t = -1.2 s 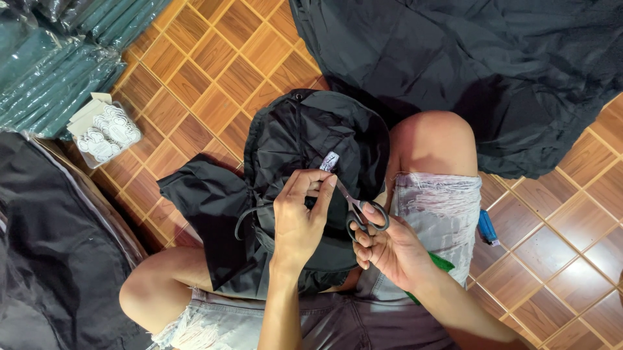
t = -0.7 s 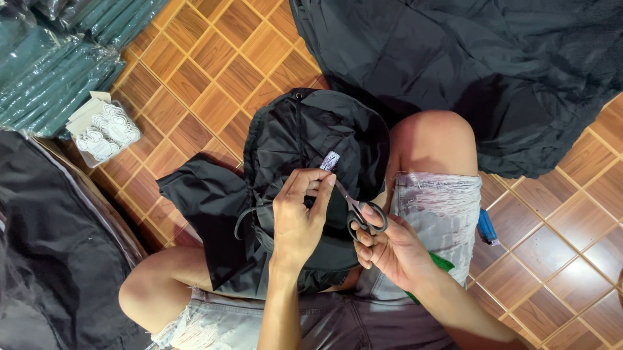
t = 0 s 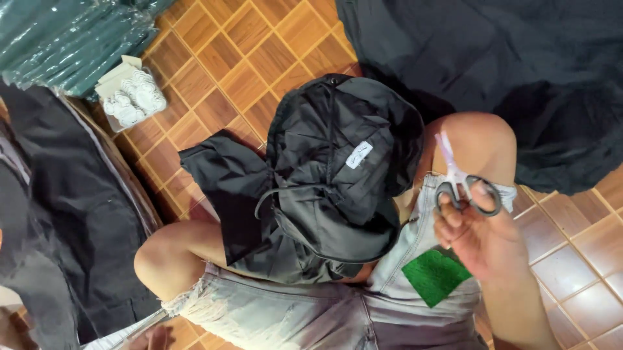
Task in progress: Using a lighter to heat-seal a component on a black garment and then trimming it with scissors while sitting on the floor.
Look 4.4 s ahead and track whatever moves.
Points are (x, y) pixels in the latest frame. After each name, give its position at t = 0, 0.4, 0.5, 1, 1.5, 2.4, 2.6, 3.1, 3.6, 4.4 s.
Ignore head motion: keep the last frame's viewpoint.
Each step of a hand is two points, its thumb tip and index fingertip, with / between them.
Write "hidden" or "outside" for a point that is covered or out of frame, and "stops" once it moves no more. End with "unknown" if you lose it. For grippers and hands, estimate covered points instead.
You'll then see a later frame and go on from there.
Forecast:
black-handled scissors: (458, 181) (456, 172) (455, 173) (448, 179) (470, 190) (469, 187) (445, 193) (393, 191) (389, 187) (410, 189)
right hand: (480, 190)/(456, 197) (481, 177)/(450, 189) (481, 176)/(445, 188) (469, 187)/(443, 195) (474, 207)/(464, 200) (469, 200)/(460, 198) (443, 205)/(439, 208) (398, 199)/(395, 213) (394, 193)/(393, 208) (420, 203)/(408, 204)

